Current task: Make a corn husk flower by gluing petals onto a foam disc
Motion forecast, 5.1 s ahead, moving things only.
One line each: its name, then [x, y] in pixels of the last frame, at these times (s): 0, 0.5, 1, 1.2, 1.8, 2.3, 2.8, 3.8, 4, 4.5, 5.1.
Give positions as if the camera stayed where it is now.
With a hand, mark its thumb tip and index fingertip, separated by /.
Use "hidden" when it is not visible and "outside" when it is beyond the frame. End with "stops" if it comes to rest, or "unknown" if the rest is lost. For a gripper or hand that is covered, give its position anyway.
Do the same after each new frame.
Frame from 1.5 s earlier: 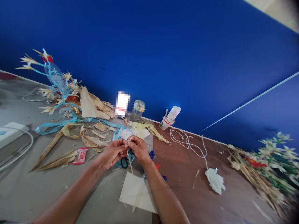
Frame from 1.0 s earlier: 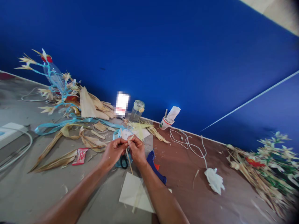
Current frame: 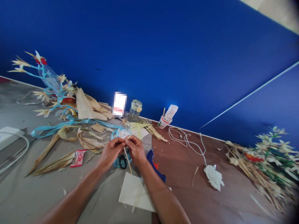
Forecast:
right hand: [126, 141]/[126, 141] [125, 141]/[124, 137] [142, 130]/[140, 136] [143, 130]/[144, 135] [129, 138]/[130, 141] [130, 137]/[132, 142] [129, 138]/[130, 141] [130, 137]/[132, 143] [130, 137]/[132, 141] [127, 140]/[129, 143] [133, 134]/[130, 140]

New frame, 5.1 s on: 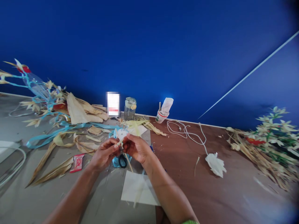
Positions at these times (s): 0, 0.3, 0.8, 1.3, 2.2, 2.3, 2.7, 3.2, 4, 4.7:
left hand: [120, 146]/[117, 147] [119, 146]/[118, 146] [118, 145]/[116, 146] [117, 141]/[116, 142] [116, 138]/[115, 140] [115, 138]/[115, 138] [115, 139]/[114, 138] [115, 139]/[117, 138] [118, 141]/[118, 140] [116, 141]/[116, 142]
right hand: [126, 133]/[125, 140] [121, 142]/[123, 143] [124, 140]/[128, 143] [123, 139]/[123, 139] [121, 140]/[121, 140] [120, 141]/[119, 141] [112, 148]/[113, 149] [110, 148]/[114, 151] [110, 150]/[114, 153] [109, 152]/[114, 154]

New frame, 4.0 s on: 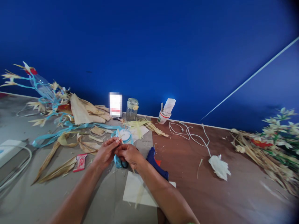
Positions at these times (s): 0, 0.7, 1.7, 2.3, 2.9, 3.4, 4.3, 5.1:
thin wooden stick with corn husk tip: [126, 157] [127, 157] [127, 157] [128, 157] [126, 154] [121, 153] [125, 155] [122, 155]
left hand: [120, 141]/[120, 141] [118, 142]/[118, 143] [120, 140]/[120, 143] [120, 140]/[121, 140] [112, 137]/[112, 137] [105, 136]/[103, 136] [106, 136]/[106, 136] [106, 136]/[106, 137]
right hand: [112, 150]/[116, 153] [112, 152]/[116, 154] [110, 152]/[117, 154] [114, 148]/[119, 151] [129, 139]/[133, 145] [114, 153]/[110, 152] [138, 139]/[138, 141] [126, 146]/[127, 148]

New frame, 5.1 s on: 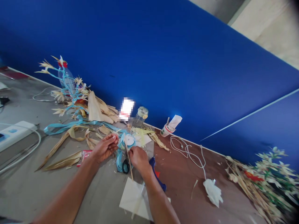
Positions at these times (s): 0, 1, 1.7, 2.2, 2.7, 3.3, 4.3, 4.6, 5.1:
thin wooden stick with corn husk tip: [129, 159] [127, 163] [129, 165] [130, 166] [131, 166] [131, 166] [129, 164] [129, 164] [132, 167]
left hand: [117, 137]/[117, 139] [122, 140]/[120, 141] [129, 146]/[126, 149] [129, 145]/[126, 147] [131, 147]/[128, 150] [130, 146]/[127, 151] [128, 142]/[124, 144] [128, 142]/[124, 144] [133, 148]/[129, 149]
right hand: [131, 151]/[130, 153] [132, 148]/[131, 149] [137, 146]/[138, 150] [130, 145]/[130, 145] [134, 142]/[134, 148] [135, 142]/[135, 148] [128, 153]/[126, 154] [128, 151]/[126, 153] [132, 145]/[131, 148]

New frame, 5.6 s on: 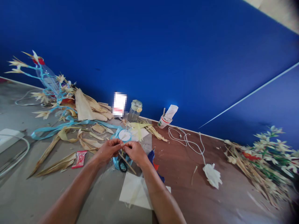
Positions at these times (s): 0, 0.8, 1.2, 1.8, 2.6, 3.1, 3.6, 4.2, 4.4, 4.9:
thin wooden stick with corn husk tip: [127, 163] [126, 162] [122, 157] [126, 152] [129, 148] [124, 148] [125, 149] [119, 148] stops
black-handled scissors: [125, 161] [125, 161] [125, 161] [125, 161] [125, 159] [125, 152] [139, 151] [118, 151] [116, 151] [114, 150]
left hand: [127, 144]/[122, 147] [122, 139]/[118, 141] [113, 133]/[110, 136] [114, 134]/[112, 137] [114, 134]/[111, 137] [110, 132]/[106, 135] [109, 131]/[107, 134] [105, 131]/[102, 135] [104, 131]/[101, 134] [109, 132]/[106, 135]
right hand: [123, 146]/[124, 152] [127, 144]/[125, 147] [124, 156]/[124, 156] [138, 149]/[138, 150] [128, 158]/[127, 156] [128, 162]/[127, 151] [142, 157]/[138, 156] [122, 158]/[117, 151] [122, 158]/[118, 152] [117, 157]/[115, 151]

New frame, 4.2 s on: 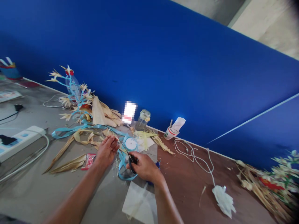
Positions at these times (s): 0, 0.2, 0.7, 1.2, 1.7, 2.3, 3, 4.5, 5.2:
left hand: [117, 136]/[114, 139] [115, 136]/[112, 139] [120, 137]/[116, 140] [120, 138]/[117, 140] [121, 138]/[118, 141] [123, 139]/[119, 138] [122, 139]/[119, 139] stops
right hand: [130, 164]/[126, 157] [130, 164]/[126, 158] [125, 162]/[123, 157] [124, 161]/[122, 153] [125, 160]/[121, 154] [124, 160]/[121, 154] [123, 160]/[121, 154] [124, 159]/[120, 154] [124, 161]/[122, 157]

